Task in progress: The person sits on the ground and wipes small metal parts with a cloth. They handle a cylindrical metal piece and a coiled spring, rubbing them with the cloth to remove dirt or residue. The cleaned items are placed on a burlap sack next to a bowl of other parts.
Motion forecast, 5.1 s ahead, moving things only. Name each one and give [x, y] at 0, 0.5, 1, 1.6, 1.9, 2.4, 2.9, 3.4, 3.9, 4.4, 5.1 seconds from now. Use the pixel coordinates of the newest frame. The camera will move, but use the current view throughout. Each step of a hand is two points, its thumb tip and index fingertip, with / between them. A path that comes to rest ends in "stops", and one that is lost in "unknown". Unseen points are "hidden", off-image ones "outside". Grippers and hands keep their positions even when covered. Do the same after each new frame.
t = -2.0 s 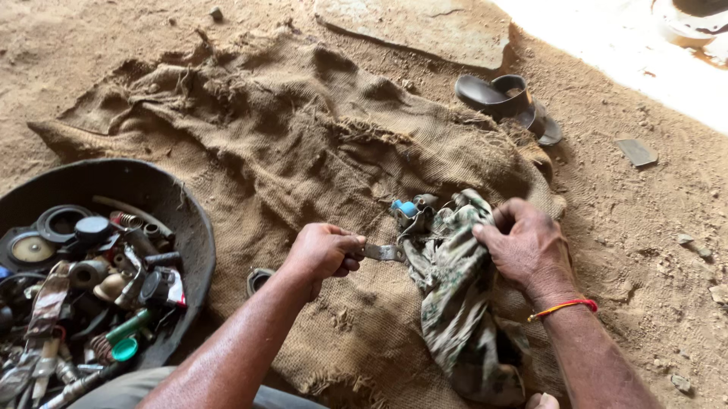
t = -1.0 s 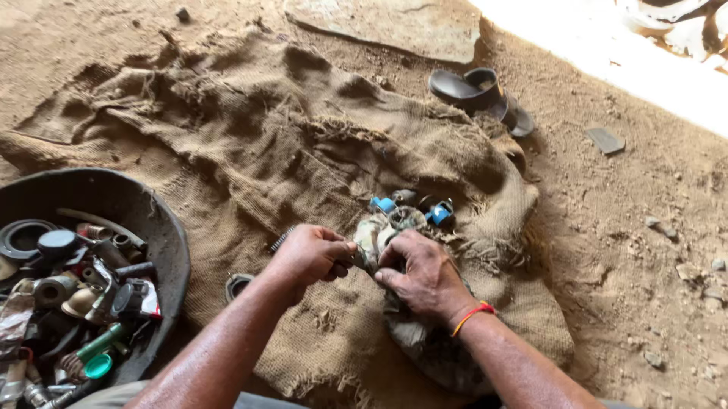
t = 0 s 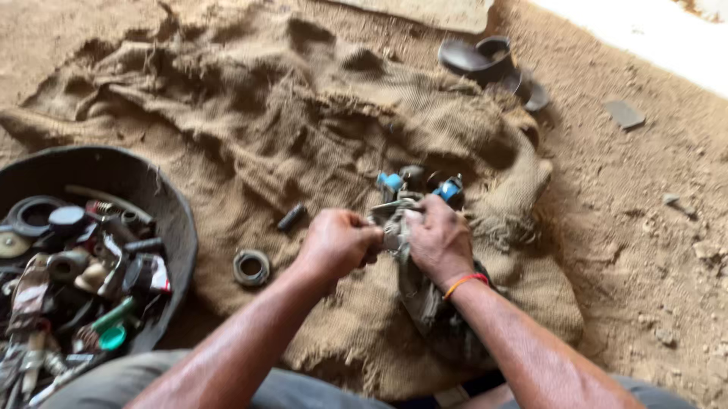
camouflage cloth rag: [430, 300] [420, 294] [426, 290] [422, 291] [433, 292] [426, 306] [427, 297] [412, 294] [407, 305] [430, 275] [419, 303]
small metal bracket with end holes: [389, 239] [384, 235] [378, 232] [368, 223] [369, 214] [369, 233] [385, 201] [383, 215] [360, 225] [362, 214] [385, 245]
left hand: [376, 235]/[374, 242] [350, 215]/[349, 221] [368, 221]/[365, 229] [354, 209]/[353, 216] [350, 205]/[354, 212] [364, 221]/[357, 226] [376, 200]/[370, 216] [384, 238]/[381, 237] [357, 231]/[359, 234] [357, 217]/[365, 224] [392, 251]/[394, 258]
right hand: [413, 215]/[419, 217] [384, 230]/[376, 215] [416, 214]/[414, 213] [389, 218]/[386, 228] [431, 200]/[425, 218] [377, 247]/[375, 236] [393, 213]/[390, 222] [391, 224]/[382, 222] [379, 251]/[367, 241] [430, 197]/[423, 187] [392, 222]/[396, 214]

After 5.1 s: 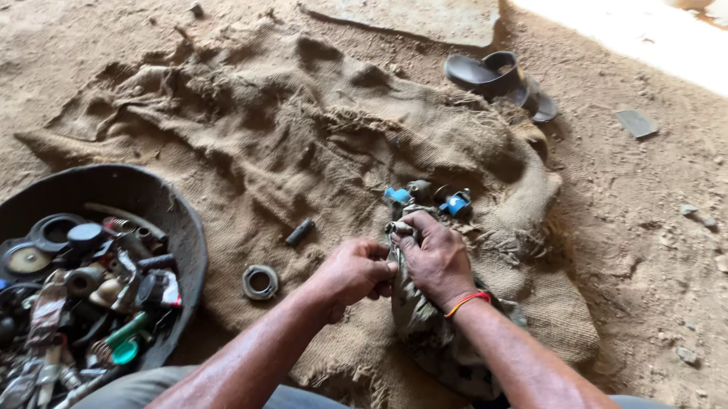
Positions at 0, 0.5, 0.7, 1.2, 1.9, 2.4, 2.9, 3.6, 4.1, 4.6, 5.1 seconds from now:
camouflage cloth rag: [425, 318] [419, 312] [425, 317] [426, 314] [420, 306] [434, 293] [429, 296] [462, 278] [444, 293] [434, 306] [429, 292]
small metal bracket with end holes: [390, 259] [378, 253] hidden hidden hidden [390, 257] [370, 224] [373, 277] [368, 290] [372, 270] [376, 248]
left hand: [397, 265]/[399, 272] [383, 257]/[394, 247] [395, 268]/[402, 263] [397, 269]/[389, 279] [381, 248]/[396, 253] [382, 254]/[397, 258] [368, 239]/[371, 230] [341, 224]/[344, 216] [361, 281]/[365, 265] [385, 235]/[381, 244] [399, 247]/[400, 254]
right hand: [397, 236]/[402, 227] [395, 229]/[392, 215] [389, 241]/[391, 232] [408, 227]/[416, 217] [389, 237]/[387, 229] [440, 223]/[446, 220] [421, 214]/[418, 209] [458, 197]/[461, 178] [441, 227]/[447, 196] [396, 228]/[382, 203] [409, 221]/[400, 216]

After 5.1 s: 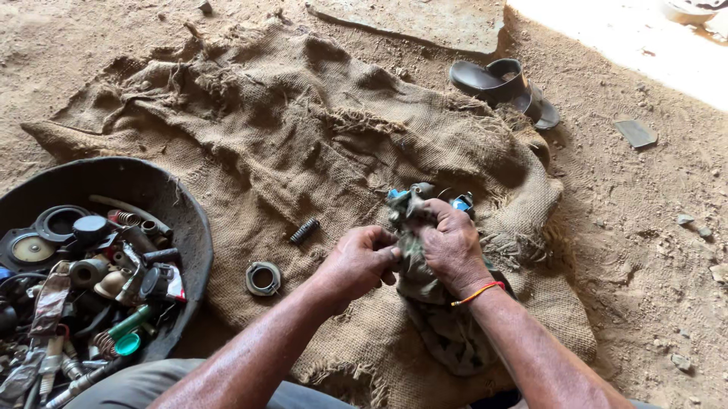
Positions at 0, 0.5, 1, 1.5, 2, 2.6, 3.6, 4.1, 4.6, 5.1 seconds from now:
camouflage cloth rag: [432, 293] [435, 277] [433, 297] [434, 318] [433, 298] [425, 300] [431, 306] [430, 290] [428, 301] [433, 305]
small metal bracket with end holes: [381, 248] [386, 225] [394, 239] hidden hidden [376, 224] [360, 213] [373, 223] [373, 227] [382, 228]
left hand: [404, 248]/[405, 255] [376, 227]/[382, 231] [391, 240]/[403, 237] [376, 241]/[387, 237] [387, 239]/[399, 232] [363, 213]/[373, 214] [364, 209]/[365, 202] [374, 218]/[373, 222] [371, 224]/[370, 221] [371, 213]/[384, 241]
right hand: [414, 223]/[405, 218] [436, 204]/[425, 198] [413, 224]/[406, 215] [391, 235]/[379, 218] [405, 219]/[396, 213] [389, 233]/[382, 224] [380, 244]/[373, 233] [420, 219]/[413, 218] [390, 237]/[393, 238] [400, 228]/[403, 215]

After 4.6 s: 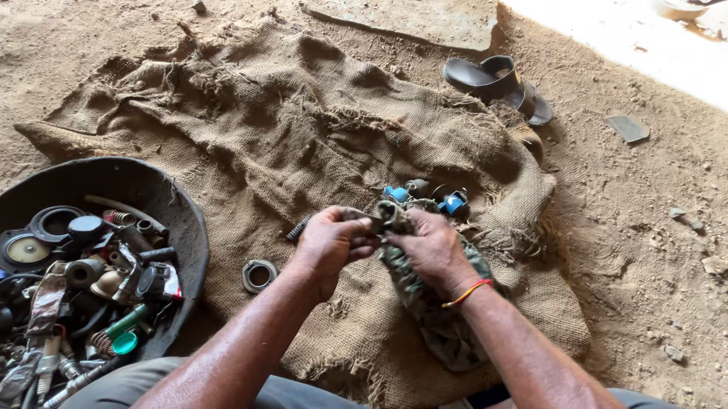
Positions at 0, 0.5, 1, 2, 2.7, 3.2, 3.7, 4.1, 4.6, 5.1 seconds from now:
camouflage cloth rag: [423, 295] [427, 298] [432, 285] [452, 275] [444, 279] [434, 307] [433, 306] [432, 307] [438, 287] [426, 301]
small metal bracket with end holes: [369, 223] [377, 224] [386, 225] [390, 243] [377, 229] [369, 217] [369, 225] [372, 230] [377, 236] [380, 239]
left hand: [366, 220]/[365, 217] [366, 209]/[379, 237] [379, 233]/[377, 240] [375, 241]/[383, 241] [359, 237]/[371, 216] [361, 216]/[363, 205] [368, 222]/[375, 206] [382, 252]/[374, 210] [375, 235]/[379, 212] [376, 232]/[380, 229]
right hand: [385, 233]/[388, 234] [395, 223]/[398, 211] [408, 211]/[399, 212] [465, 187]/[464, 183] [441, 212]/[428, 201] [389, 230]/[400, 250] [382, 243]/[393, 259] [382, 239]/[378, 227] [433, 208]/[434, 204] [388, 224]/[383, 229]

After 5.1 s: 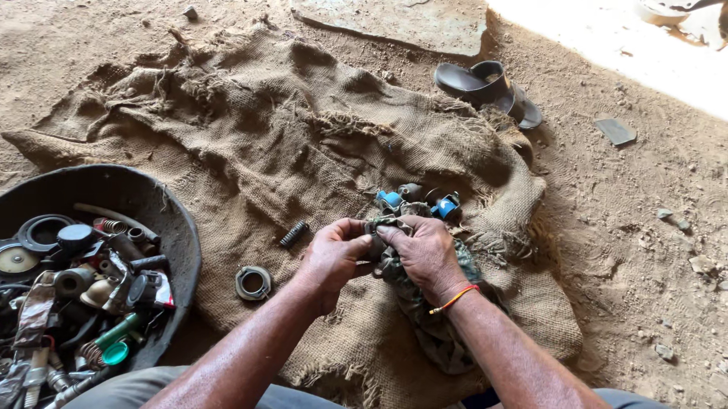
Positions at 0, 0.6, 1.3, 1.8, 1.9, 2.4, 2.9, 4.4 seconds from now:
camouflage cloth rag: [421, 304] [439, 315] [433, 321] [430, 311] [431, 313] [427, 309] [425, 306] [422, 303]
small metal bracket with end holes: [374, 243] [336, 218] [363, 229] [387, 248] [387, 243] [382, 237] [380, 235] hidden
left hand: [371, 236]/[374, 233] [322, 211]/[322, 201] [345, 228]/[342, 211] [383, 253]/[386, 254] [383, 246]/[385, 247] [378, 243]/[379, 245] [377, 242]/[380, 240] [369, 236]/[374, 244]
right hand: [382, 228]/[377, 234] [387, 269]/[385, 263] [378, 247]/[381, 235] [401, 231]/[389, 203] [398, 233]/[390, 204] [402, 235]/[389, 203] [396, 239]/[383, 204] [378, 238]/[374, 232]

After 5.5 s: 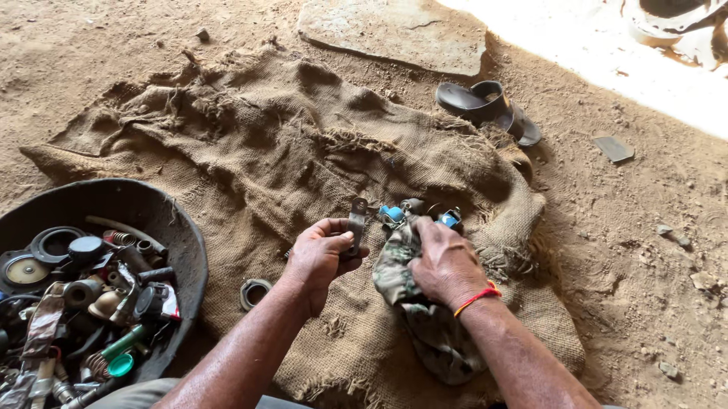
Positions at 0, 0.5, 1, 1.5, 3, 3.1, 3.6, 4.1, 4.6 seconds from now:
camouflage cloth rag: [423, 304] [425, 312] [429, 304] [419, 320] [409, 315] [434, 270] [421, 297] [418, 321] [417, 324]
left hand: [349, 235]/[355, 227] [364, 242]/[357, 235] [361, 244]/[348, 217] [358, 238]/[358, 238] [345, 236]/[359, 219] [337, 240]/[352, 225] [348, 238]/[360, 222] [355, 248]/[359, 231] [354, 241]/[356, 225]
right hand: [420, 259]/[418, 226] [396, 244]/[411, 221] [416, 239]/[420, 231] [373, 257]/[376, 243] [376, 249]/[362, 221] [367, 262]/[351, 227] [430, 231]/[415, 217] [369, 266]/[359, 239] [374, 270]/[361, 235]

